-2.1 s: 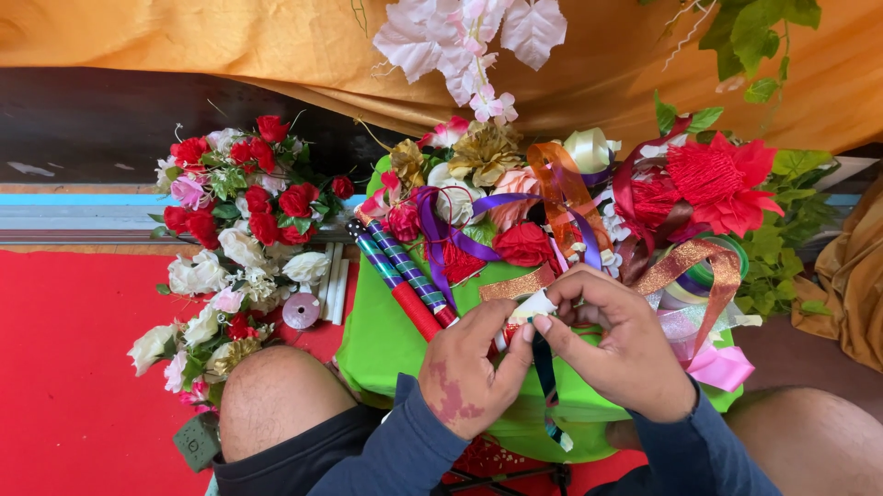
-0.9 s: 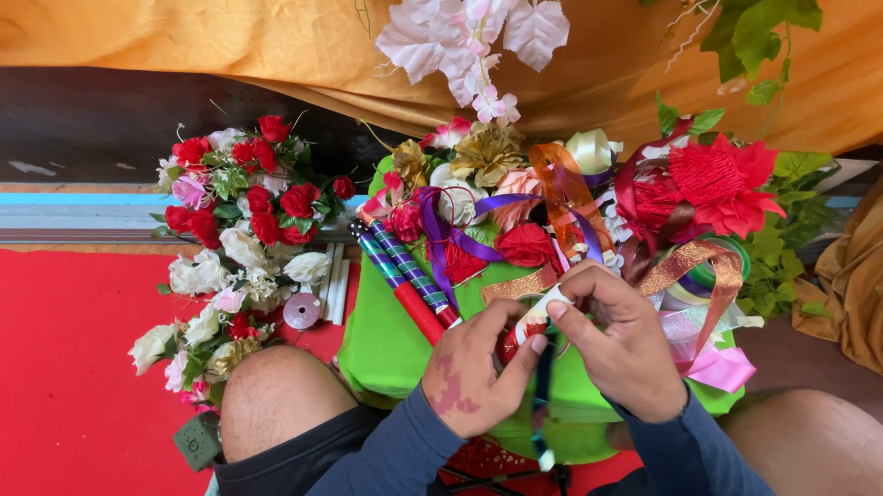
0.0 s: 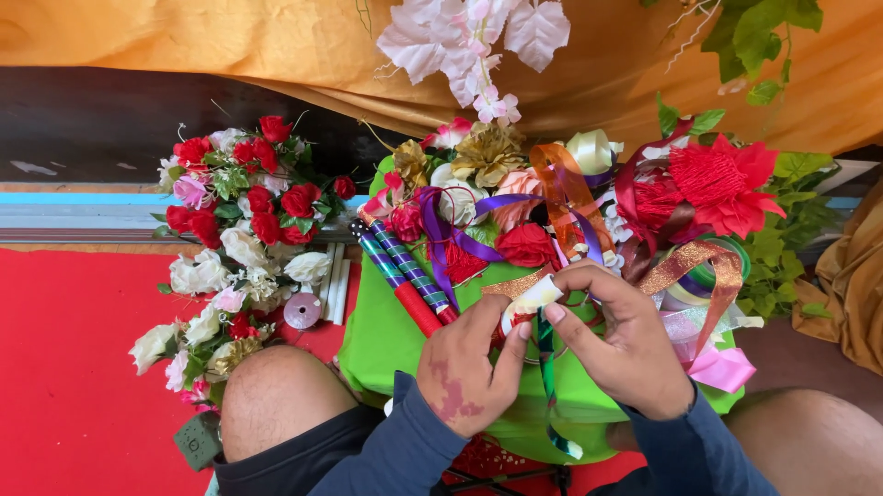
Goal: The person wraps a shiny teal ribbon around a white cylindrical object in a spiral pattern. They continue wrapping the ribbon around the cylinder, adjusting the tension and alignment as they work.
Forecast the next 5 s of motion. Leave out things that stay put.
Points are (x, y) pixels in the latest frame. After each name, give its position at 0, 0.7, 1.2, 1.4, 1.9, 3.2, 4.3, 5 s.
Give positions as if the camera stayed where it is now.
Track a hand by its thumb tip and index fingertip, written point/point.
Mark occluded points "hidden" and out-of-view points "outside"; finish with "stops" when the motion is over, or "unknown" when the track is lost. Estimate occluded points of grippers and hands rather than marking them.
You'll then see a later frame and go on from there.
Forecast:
white tube with red and gold wrapping: (516, 317) (521, 316) (520, 316) (512, 312) (513, 317) (528, 335) (513, 309) (509, 306)
shiny teal ribbon: (546, 372) (557, 362) (556, 369) (562, 367) (578, 362) (571, 378) (567, 383) (574, 389)
left hand: (524, 328)/(516, 311) (526, 329)/(515, 314) (527, 331)/(516, 313) (522, 324)/(520, 314) (523, 326)/(528, 331) (524, 343)/(528, 367) (520, 325)/(514, 295) (517, 320)/(518, 307)
right hand: (552, 308)/(551, 293) (550, 309)/(554, 301) (551, 311)/(558, 300) (546, 317)/(568, 273) (544, 312)/(553, 312) (551, 346)/(580, 310) (538, 306)/(552, 328) (540, 312)/(554, 324)

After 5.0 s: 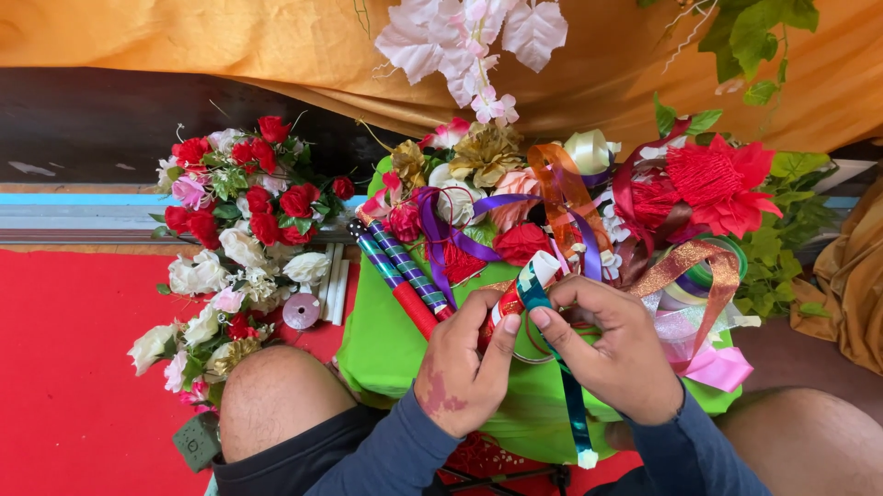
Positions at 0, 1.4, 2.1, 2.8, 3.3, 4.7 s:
white tube with red and gold wrapping: (506, 306) (518, 320) (502, 303) (510, 316) (509, 322) (517, 317)
shiny teal ribbon: (571, 389) (542, 303) (530, 298) (537, 311) (535, 314) (531, 303)
left hand: (514, 320)/(516, 307) (528, 334)/(528, 334) (508, 317)/(514, 297) (511, 323)/(510, 353) (504, 319)/(527, 349) (520, 330)/(522, 350)
right hand: (538, 311)/(551, 324) (541, 315)/(542, 292) (537, 316)/(547, 325) (537, 317)/(546, 327) (537, 326)/(546, 332) (534, 314)/(543, 308)

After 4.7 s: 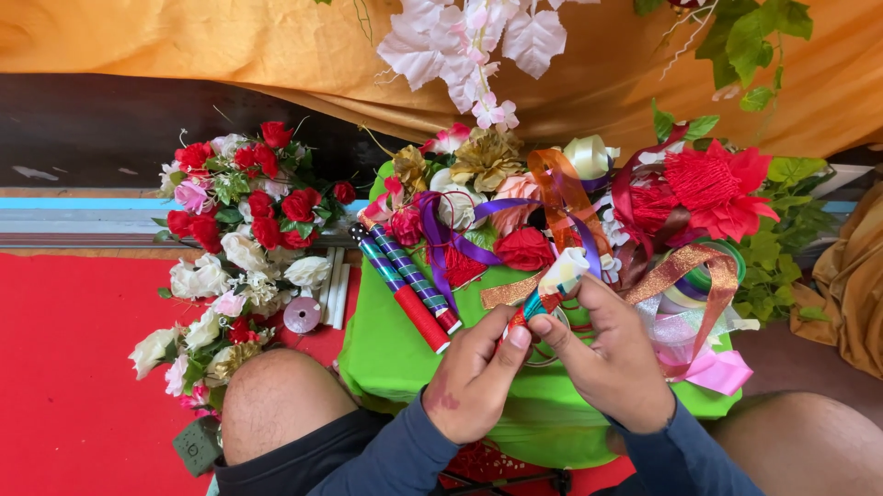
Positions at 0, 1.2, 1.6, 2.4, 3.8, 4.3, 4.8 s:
white tube with red and gold wrapping: (520, 320) (538, 336) (529, 368) (533, 336) (500, 332) (504, 352) (510, 366)
shiny teal ribbon: (534, 306) (552, 359) (558, 378) (549, 353) (524, 310) (525, 318) (526, 336)
left hand: (523, 332)/(525, 352) (526, 339)/(528, 379) (529, 347)/(533, 393) (523, 341)/(531, 371) (495, 306)/(518, 342) (504, 320)/(527, 362) (504, 331)/(528, 389)
right hand: (537, 317)/(546, 310) (571, 312)/(564, 314) (579, 331)/(567, 321) (565, 324)/(546, 295) (537, 333)/(547, 347) (534, 336)/(547, 347) (534, 347)/(580, 354)

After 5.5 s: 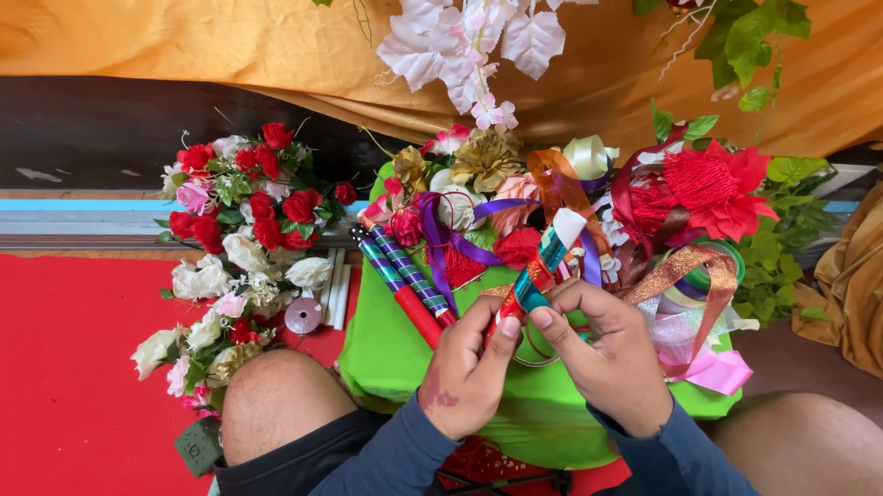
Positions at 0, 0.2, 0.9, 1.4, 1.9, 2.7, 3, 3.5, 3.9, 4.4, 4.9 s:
white tube with red and gold wrapping: (506, 313) (504, 309) (512, 317) (526, 349) (527, 317) (511, 305) (511, 300) (520, 315) (533, 331) (525, 307) (520, 283)
shiny teal ribbon: (530, 292) (528, 293) (527, 296) (537, 326) (548, 288) (529, 294) (530, 295) (528, 299) (537, 324) (540, 291) (523, 290)
left hand: (514, 320)/(518, 332) (512, 318)/(522, 323) (510, 323)/(524, 344) (515, 342)/(536, 379) (526, 329)/(542, 319) (502, 312)/(524, 335) (499, 311)/(523, 332) (505, 321)/(528, 352) (513, 340)/(537, 378) (524, 327)/(513, 348) (501, 312)/(514, 342)
right hand: (538, 313)/(553, 327) (537, 314)/(555, 328) (538, 317)/(549, 329) (540, 346)/(518, 330) (545, 303)/(569, 320) (544, 316)/(551, 327) (546, 320)/(553, 331) (541, 317)/(550, 328) (544, 341)/(549, 348) (542, 302)/(545, 304) (540, 313)/(546, 320)

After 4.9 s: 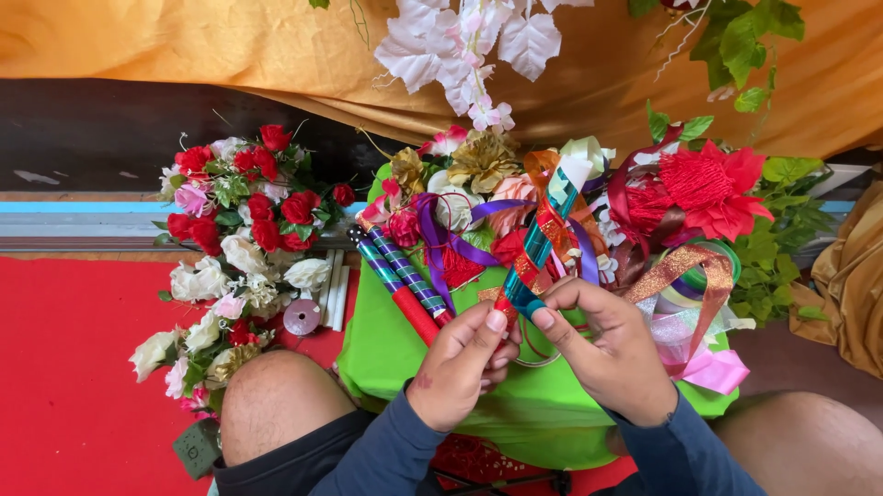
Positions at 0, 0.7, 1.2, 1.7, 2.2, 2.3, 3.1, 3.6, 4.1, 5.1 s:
white tube with red and gold wrapping: (517, 284) (542, 318) (535, 288) (527, 286) (525, 284) (524, 284) (539, 295) (552, 289) (543, 295) (579, 310)
shiny teal ribbon: (520, 291) (556, 293) (550, 266) (527, 297) (524, 295) (523, 295) (549, 278) (562, 282) (545, 292) (562, 328)
left hand: (498, 312)/(511, 342) (511, 346)/(529, 390) (514, 321)/(514, 350) (507, 317)/(512, 343) (502, 315)/(518, 338) (502, 316)/(518, 339) (506, 323)/(529, 364) (502, 315)/(515, 341) (509, 323)/(509, 361) (526, 351)/(521, 387)
right hand: (538, 313)/(544, 320) (539, 346)/(509, 329) (531, 305)/(554, 312) (532, 319)/(550, 340) (534, 315)/(552, 331) (535, 316)/(551, 330) (536, 329)/(553, 319) (538, 316)/(554, 318) (521, 330)/(517, 298) (574, 343)/(559, 334)

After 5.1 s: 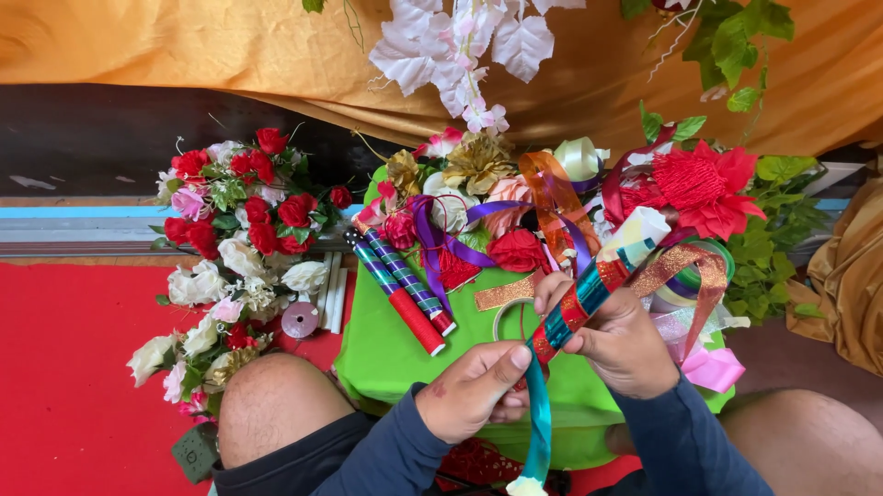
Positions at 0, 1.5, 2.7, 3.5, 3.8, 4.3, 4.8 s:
white tube with red and gold wrapping: (574, 310) (525, 277) (533, 253) (559, 275) (560, 257) (548, 239) (554, 241)
shiny teal ribbon: (557, 328) (524, 277) (532, 256) (545, 293) (552, 274) (538, 257) (543, 263)
left hand: (522, 351)/(517, 387) (489, 312)/(500, 323) (499, 318)/(514, 314) (497, 340)/(525, 329) (513, 326)/(516, 332) (508, 324)/(521, 334) (511, 333)/(532, 345)
right hand: (569, 343)/(555, 334) (517, 329)/(528, 334) (530, 316)/(535, 319) (527, 345)/(576, 350) (536, 317)/(536, 321) (537, 314)/(541, 318) (535, 320)/(541, 327)

